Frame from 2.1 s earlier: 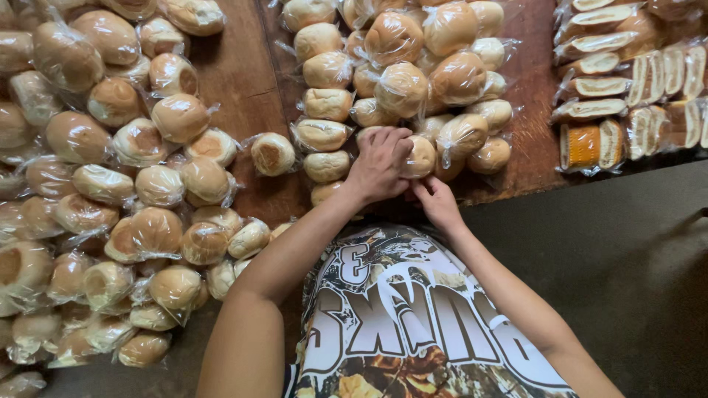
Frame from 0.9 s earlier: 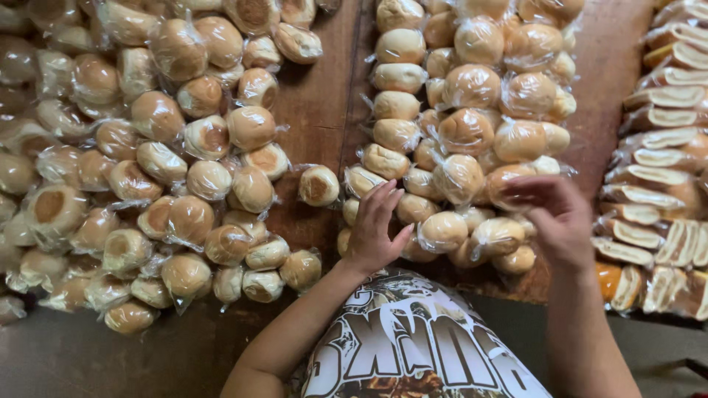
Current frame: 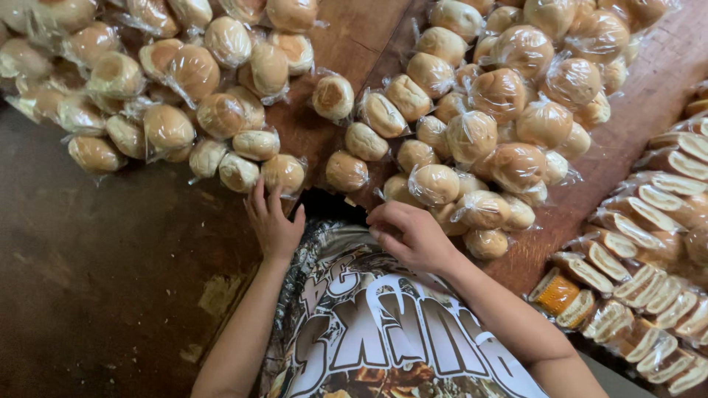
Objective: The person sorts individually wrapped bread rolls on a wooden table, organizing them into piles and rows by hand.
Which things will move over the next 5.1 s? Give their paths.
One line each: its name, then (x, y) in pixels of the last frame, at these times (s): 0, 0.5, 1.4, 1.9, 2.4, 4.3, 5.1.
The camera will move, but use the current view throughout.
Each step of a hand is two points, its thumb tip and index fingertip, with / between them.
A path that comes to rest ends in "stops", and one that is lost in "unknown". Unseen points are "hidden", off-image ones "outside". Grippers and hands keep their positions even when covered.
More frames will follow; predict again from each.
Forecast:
left hand: (302, 207)/(279, 184) (341, 190)/(340, 124) (317, 166)/(325, 113) outside outside outside outside
right hand: (378, 235)/(371, 222) (347, 152)/(353, 128) (365, 16)/(375, 2) outside outside unknown

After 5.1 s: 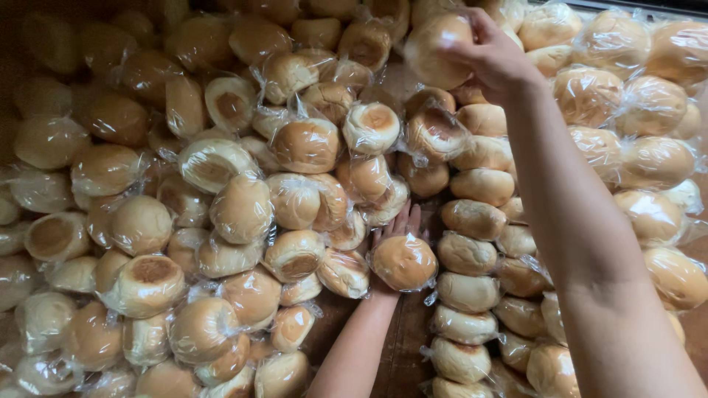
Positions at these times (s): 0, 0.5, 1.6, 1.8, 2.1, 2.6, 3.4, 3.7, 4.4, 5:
wrapped golden roll: (439, 50) (426, 51) (434, 29) stops
wrapped golden roll: (424, 175) (424, 175) (424, 175) (424, 175) (410, 158) (445, 79) (425, 100) (432, 100) stops
wrapped roll with browned base: (437, 133) (437, 133) (437, 133) (437, 133) (437, 133) (437, 133) (437, 133) (441, 136) (450, 146) (418, 153)
wrapped roll with browned base: (372, 127) (372, 127) (372, 127) (372, 127) (372, 127) (372, 127) (372, 127) (372, 127) (382, 96) (397, 85)
left hand: (426, 234)/(415, 207) (426, 233)/(415, 206) (422, 235)/(413, 207) (422, 236)/(413, 208) (423, 238)/(414, 209) (424, 241)/(416, 211) (395, 377)/(410, 348) (412, 211)/(414, 192) (409, 158)/(407, 146) (399, 113)/(381, 60)
right hand: (471, 19)/(445, 10) (439, 64)/(440, 38) (424, 86)/(429, 54) (421, 88)/(430, 55) (410, 170)/(426, 142) (443, 96)/(460, 50) (425, 125)/(416, 92) (408, 219)/(393, 184) (444, 154)/(471, 105) (425, 171)/(414, 135)

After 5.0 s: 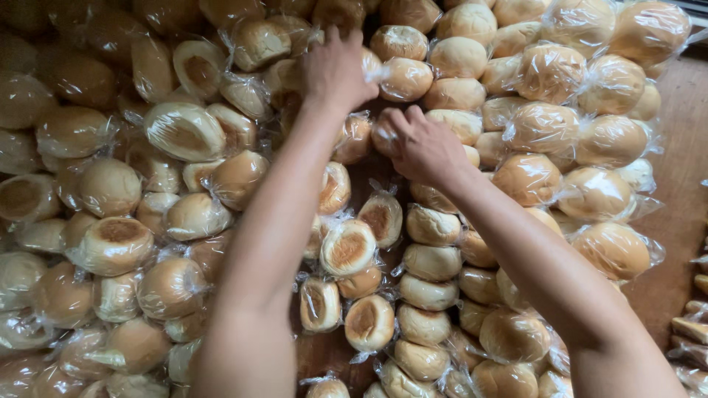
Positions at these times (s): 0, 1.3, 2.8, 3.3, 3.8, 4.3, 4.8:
wrapped roll with browned base: (368, 66) (405, 110) stops
wrapped pale roll: hidden hidden (366, 190) (380, 194) (393, 177) (388, 181) (388, 181)
wrapped pale roll: hidden (363, 208) (355, 250) (365, 265) (386, 218) (389, 209) (382, 214)
wrapped pale roll: hidden hidden hidden hidden hidden (380, 314) (367, 307)
left hand: (370, 95)/(353, 40) (387, 158)/(371, 124) (357, 210)/(347, 169) (378, 166)/(363, 188) (378, 144)/(356, 159) (388, 194)/(354, 170) (337, 290)/(325, 256)
right hand: (395, 153)/(385, 117) (413, 150)/(414, 145) (347, 276)/(361, 219) (360, 263)/(372, 248) (380, 235)/(385, 234) (380, 230)/(384, 218) (373, 314)/(372, 283)

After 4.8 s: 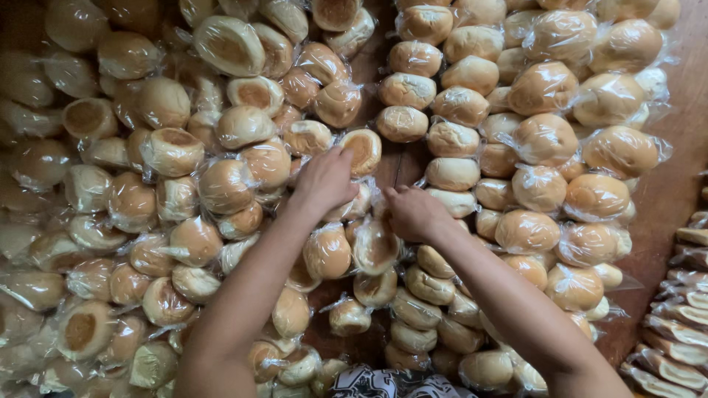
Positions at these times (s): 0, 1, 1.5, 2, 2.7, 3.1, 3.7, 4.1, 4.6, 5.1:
wrapped pale roll: (360, 151) (397, 157) (397, 163) stops
wrapped pale roll: (384, 208) (386, 208) (389, 189) (389, 202) stops
wrapped golden roll: hidden hidden hidden (345, 232) (372, 225) (387, 223) stops
wrapped golden roll: hidden hidden hidden (361, 250) (362, 280) (374, 253) (381, 254) stops
wrapped roll with browned base: hidden hidden hidden hidden hidden hidden hidden hidden (342, 268) (361, 273)
left hand: (358, 191)/(346, 163) (380, 173)/(383, 140) (374, 176)/(355, 153) (349, 237)/(341, 194) (373, 209)/(357, 184) (386, 202)/(369, 171) (411, 132)/(381, 101) (359, 225)/(350, 191) (344, 274)/(337, 236) (354, 274)/(352, 242)
right hand: (389, 216)/(388, 190) (399, 206)/(389, 202) (400, 196)/(388, 199) (360, 258)/(377, 226) (360, 286)/(375, 257) (382, 267)/(385, 259) (358, 272)/(366, 242) (354, 331)/(362, 283) (356, 343)/(353, 298) (394, 341)/(390, 313)

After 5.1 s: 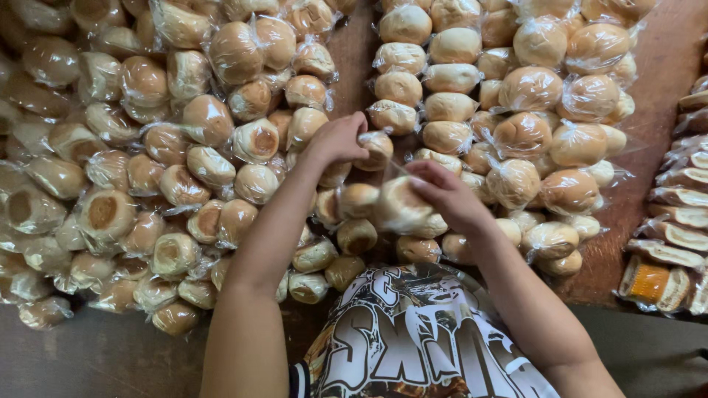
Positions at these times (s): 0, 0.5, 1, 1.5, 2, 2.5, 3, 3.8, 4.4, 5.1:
wrapped golden roll: (404, 205) (432, 195) (403, 151) (387, 131) stops
wrapped roll with browned base: (373, 149) (397, 167) (378, 193) (383, 166) stops
wrapped pale roll: hidden hidden (329, 205) (329, 205) (336, 196) (375, 200) (381, 192) (374, 194) stops
wrapped roll with browned base: hidden hidden hidden (297, 207) (297, 207) (297, 207) (297, 207) (339, 227) (370, 235) (362, 226)
large wrapped bun: hidden hidden hidden hidden hidden (462, 119) (436, 56) stops
wrapped golden roll: hidden hidden hidden hidden hidden (379, 241) (379, 241) (370, 236) (464, 223) (377, 252)
left hand: (366, 157)/(363, 127) (384, 184)/(395, 150) (380, 180)/(364, 168) (379, 172)/(362, 172) (342, 206)/(328, 178) (366, 183)/(343, 181) (366, 186)/(350, 178) (348, 219)/(336, 198) (385, 238)/(349, 193) (350, 216)/(342, 195)
right hand: (408, 188)/(403, 171) (455, 188)/(432, 164) (404, 167)/(411, 132) (402, 238)/(383, 216) (392, 216)/(383, 197) (513, 145)/(471, 133) (372, 237)/(370, 217) (375, 253)/(363, 224) (478, 237)/(468, 190) (391, 279)/(383, 264)

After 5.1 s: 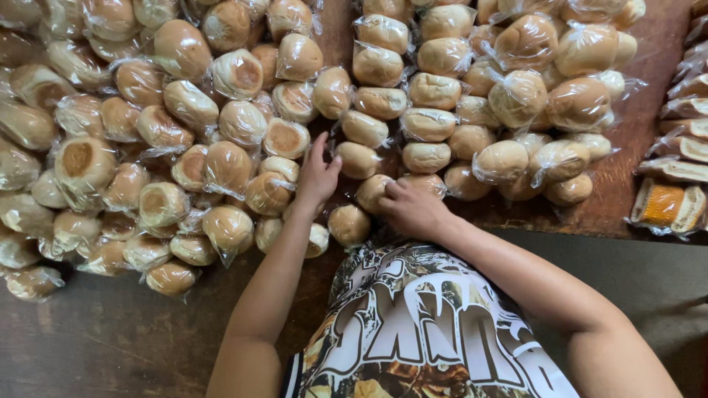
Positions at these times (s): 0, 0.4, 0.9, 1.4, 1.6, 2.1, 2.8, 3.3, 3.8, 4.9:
wrapped pale roll: (364, 128) (367, 127) (376, 126) (374, 109) (374, 109) (374, 109) (374, 109) (374, 109) (374, 109) hidden
wrapped roll with browned base: (356, 159) (373, 160) (372, 127) (372, 127) (372, 127) (372, 127) (372, 127) (372, 127) (372, 127) hidden
large wrapped bun: outside outside outside outside outside outside (546, 19) (480, 77) (446, 122) outside
wrapped golden roll: (375, 193) (371, 193) (372, 192) (375, 191) (369, 143) (369, 143) (369, 143) (369, 143) hidden hidden
round wrapped bun: (299, 57) (299, 57) (299, 57) (299, 57) (299, 57) (296, 47) (328, 68) (317, 60) (402, 120) (442, 53)
left hand: (344, 159)/(334, 139) (358, 151)/(343, 119) (370, 108)/(342, 85) (376, 54)/(350, 23) (338, 75)/(334, 46) (314, 62)/(280, 29) (337, 87)/(318, 43) (329, 84)/(300, 53) (393, 134)/(389, 106) (435, 75)/(437, 23)
right hand: (392, 219)/(382, 203) (383, 214)/(372, 198) (383, 204)/(367, 190) (393, 196)/(373, 184) (412, 69)/(399, 40) outside outside (528, 61)/(464, 57) (472, 107)/(432, 102) outside

